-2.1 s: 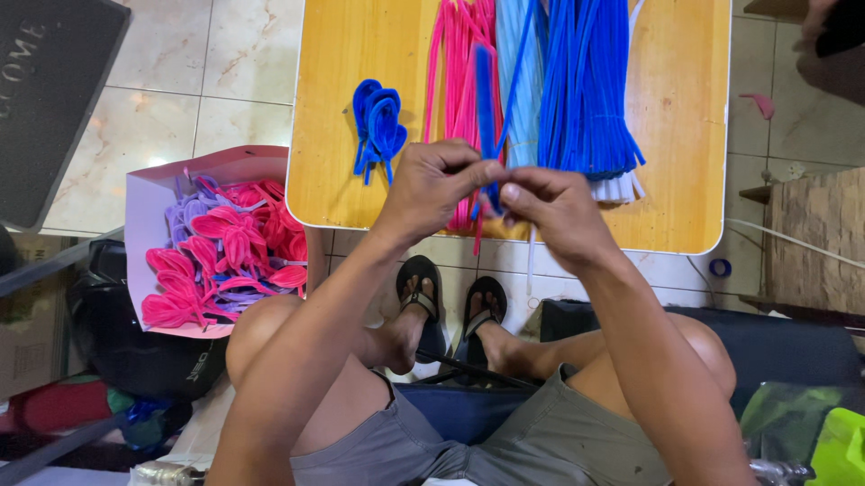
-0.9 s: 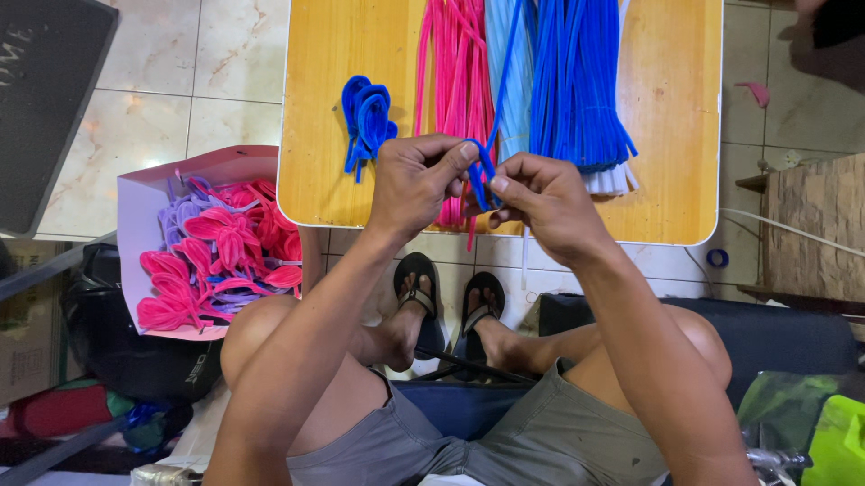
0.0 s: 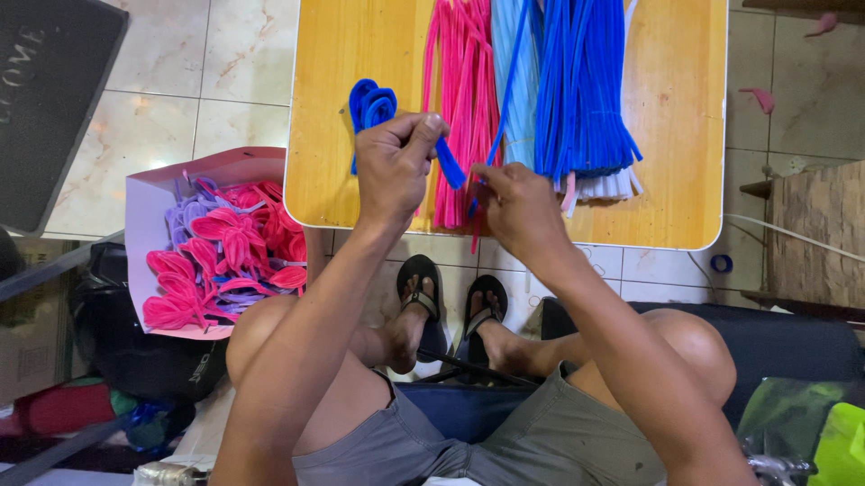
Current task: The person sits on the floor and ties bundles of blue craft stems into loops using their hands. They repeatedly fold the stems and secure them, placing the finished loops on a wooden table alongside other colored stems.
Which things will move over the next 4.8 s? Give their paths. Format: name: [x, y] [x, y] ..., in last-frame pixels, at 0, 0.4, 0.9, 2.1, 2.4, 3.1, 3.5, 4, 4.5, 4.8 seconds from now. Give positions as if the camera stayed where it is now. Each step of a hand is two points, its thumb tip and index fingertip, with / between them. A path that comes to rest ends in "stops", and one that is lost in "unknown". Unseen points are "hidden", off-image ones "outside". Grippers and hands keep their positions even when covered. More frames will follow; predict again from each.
folded blue craft stem loop: [445, 157] [436, 167] [353, 122] hidden hidden hidden hidden hidden hidden [464, 164]
blue craft stem: [510, 88] [494, 113] [435, 149] [467, 157] [452, 139] [509, 191] [496, 164] [486, 169] [496, 173] [528, 155]
left hand: [434, 115]/[447, 129] [444, 128]/[446, 130] [332, 61]/[355, 60] [450, 121]/[461, 128] [444, 116]/[456, 120] [505, 212]/[490, 228] [491, 165]/[496, 174] [482, 149]/[488, 154] [478, 134]/[490, 160] [467, 150]/[474, 109]
right hand: [493, 194]/[471, 171] [487, 165]/[480, 161] [512, 194]/[500, 183] [503, 173]/[481, 190] [495, 191]/[479, 188] [516, 168]/[512, 165] [518, 170]/[518, 169] [490, 177]/[487, 178] [498, 177]/[497, 167] [532, 158]/[528, 156]

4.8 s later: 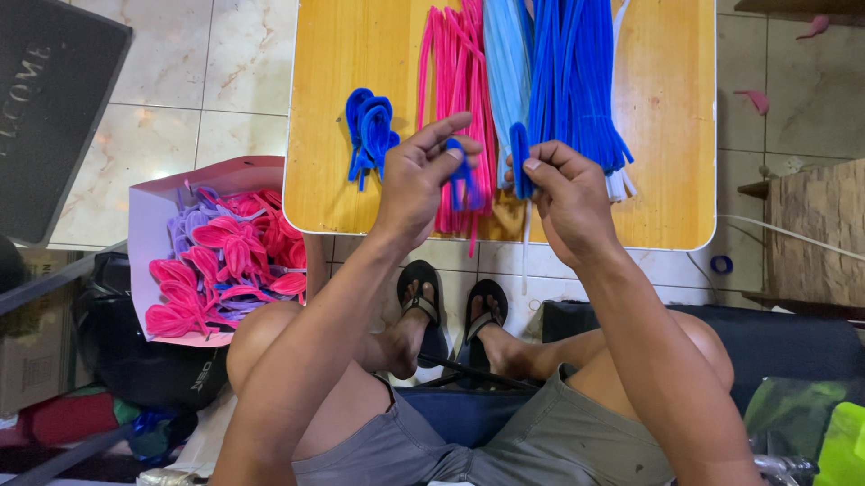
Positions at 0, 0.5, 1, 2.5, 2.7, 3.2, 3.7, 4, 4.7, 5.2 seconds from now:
folded blue craft stem loop: [458, 169] [470, 166] [487, 173] [468, 170] [462, 166] [485, 179] [478, 183] [448, 187] [469, 188] [448, 166]
blue craft stem: [520, 159] [492, 177] hidden hidden hidden hidden hidden hidden hidden hidden
blue craft stem: hidden hidden hidden [574, 124] [443, 120] [461, 133] [462, 139] [448, 143] [471, 139] [447, 119]
bunch of blue craft stems: [547, 74] [547, 74] [547, 74] [547, 74] [547, 74] [547, 74] [547, 74] [547, 74] [564, 36] [529, 81]
left hand: [461, 155]/[467, 115] [473, 159]/[470, 128] [478, 164]/[479, 135] [461, 146]/[463, 137] [449, 139]/[447, 129] [472, 153]/[476, 133] [477, 149]/[472, 142] [449, 136]/[456, 151] [479, 141]/[479, 162] [454, 116]/[456, 138]
right hand: [525, 162]/[521, 160] [495, 180]/[496, 174] [500, 176]/[500, 167] [578, 130]/[574, 121] [492, 184]/[489, 188] [493, 177]/[490, 186] [481, 187]/[479, 191] [480, 193]/[472, 187] [539, 96]/[548, 72] [509, 117]/[520, 87]

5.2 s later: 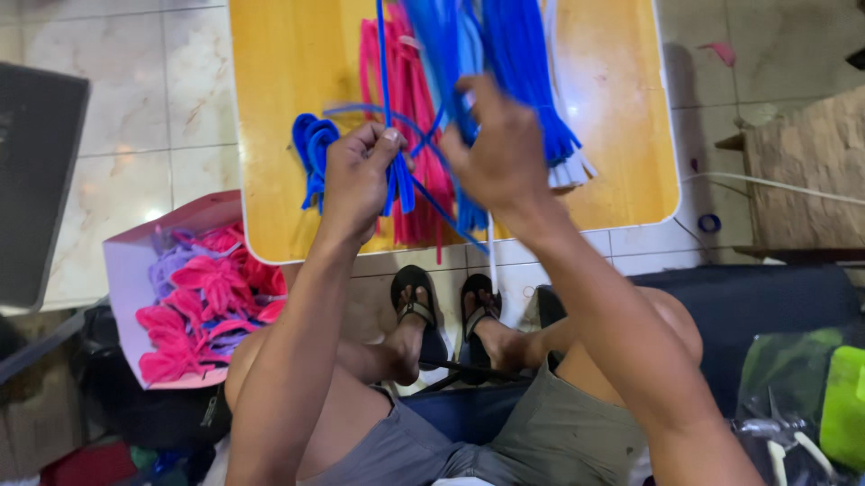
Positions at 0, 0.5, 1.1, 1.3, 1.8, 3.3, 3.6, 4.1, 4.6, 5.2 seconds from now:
folded blue craft stem loop: [399, 178] [378, 187] [413, 198] [419, 208] [424, 211] [422, 205] [416, 221] [435, 185] [436, 197] [428, 185]
blue craft stem: [389, 132] [371, 141] [407, 152] [416, 160] [428, 168] [445, 179] [446, 200] [439, 172] [442, 186] hidden
bunch of blue craft stems: [453, 88] [395, 134] [384, 143] stops
blue craft stem: [406, 119] [372, 140] [331, 165] stops
left hand: [396, 128]/[402, 149] [378, 141]/[386, 151] [413, 163]/[416, 134] [420, 168]/[426, 155] [426, 174]/[428, 169] [433, 187]/[439, 205] [433, 205]/[436, 224] [428, 185]/[424, 185] [445, 206]/[443, 197] [427, 167]/[426, 169]
right hand: [450, 122]/[454, 90] [414, 181]/[427, 157] [436, 195]/[428, 153] [434, 189]/[438, 159] [445, 178]/[443, 166] [455, 171]/[446, 168] [441, 214]/[434, 198] [445, 176]/[445, 178] [451, 193]/[452, 193] [435, 195]/[432, 195]

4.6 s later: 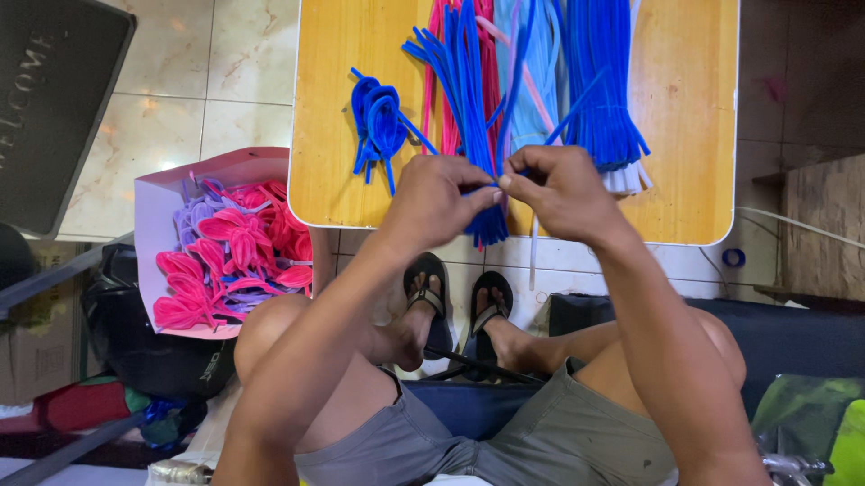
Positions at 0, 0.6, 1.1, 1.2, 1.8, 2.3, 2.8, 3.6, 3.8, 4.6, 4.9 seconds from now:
folded blue craft stem loop: [492, 184] [489, 169] [502, 174] [502, 175] [503, 167] [501, 174] [501, 163] [505, 163] [494, 172] [484, 170] [490, 211]
left hand: [500, 194]/[499, 184] [493, 150]/[490, 152] [498, 176]/[488, 170] [497, 175]/[489, 172] [496, 177]/[491, 165] [499, 168]/[483, 184] [498, 151]/[481, 159] [495, 165]/[496, 154] [491, 166]/[491, 166] [474, 156]/[475, 158] [481, 212]/[473, 224]
right hand: [507, 182]/[509, 182] [493, 181]/[489, 181] [491, 193]/[498, 198] [496, 195]/[506, 202] [498, 186]/[500, 188] [474, 199]/[481, 205] [485, 189]/[491, 206] [485, 183]/[484, 202] [486, 190]/[489, 215] [501, 178]/[515, 212] [489, 217]/[510, 227]

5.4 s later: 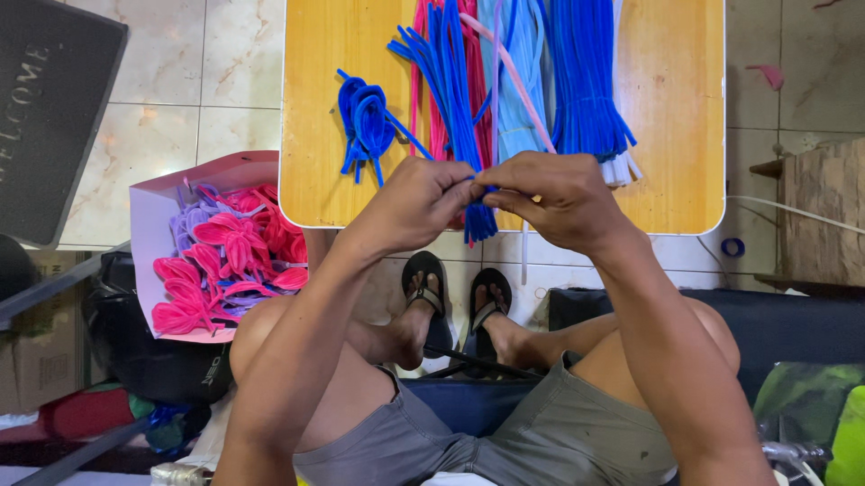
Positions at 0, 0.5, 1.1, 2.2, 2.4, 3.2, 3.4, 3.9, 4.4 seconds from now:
folded blue craft stem loop: [480, 184] [480, 180] [486, 186] [506, 223] [485, 180] [499, 190] [486, 176] stops
left hand: [485, 185]/[468, 213] [482, 180]/[481, 198] [485, 188]/[482, 206] [505, 232]/[503, 239] [488, 189]/[494, 197] [491, 193]/[501, 176] [483, 176]/[493, 167] [475, 192]/[484, 194] [477, 188]/[488, 185]
right hand: [477, 197]/[468, 180] [489, 185]/[482, 183] [499, 177]/[494, 177] [496, 196]/[503, 200] [489, 190]/[496, 197] [503, 185]/[505, 201] [506, 163]/[490, 181] [487, 187]/[488, 188] [495, 175]/[494, 163]

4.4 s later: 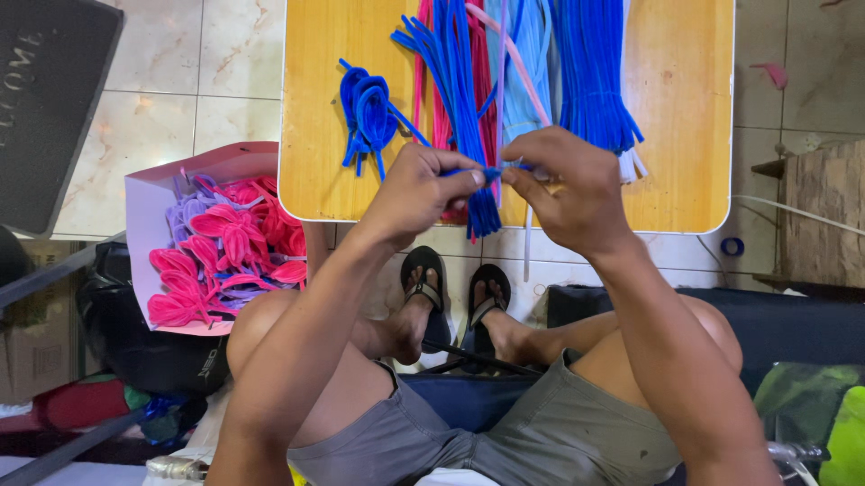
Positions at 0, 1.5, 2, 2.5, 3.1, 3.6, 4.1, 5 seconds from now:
folded blue craft stem loop: [488, 174] [483, 181] [486, 172] [483, 175] [486, 175] [487, 169] [357, 101] [389, 76]
blue craft stem: [416, 134] [416, 134] [416, 134] [416, 134] [416, 134] [421, 148] [425, 159] [516, 134]
left hand: [482, 183]/[493, 180] [485, 151]/[495, 143] [474, 162]/[484, 143] [465, 160]/[478, 146] [488, 152]/[489, 137] [484, 180]/[492, 166] [381, 129]/[380, 114] [468, 127]/[438, 106]
right hand: [501, 170]/[500, 157] [480, 181]/[474, 202] [505, 171]/[501, 169] [491, 170]/[484, 181] [496, 171]/[487, 176] [500, 150]/[502, 146] [456, 170]/[459, 158] [525, 152]/[523, 150]

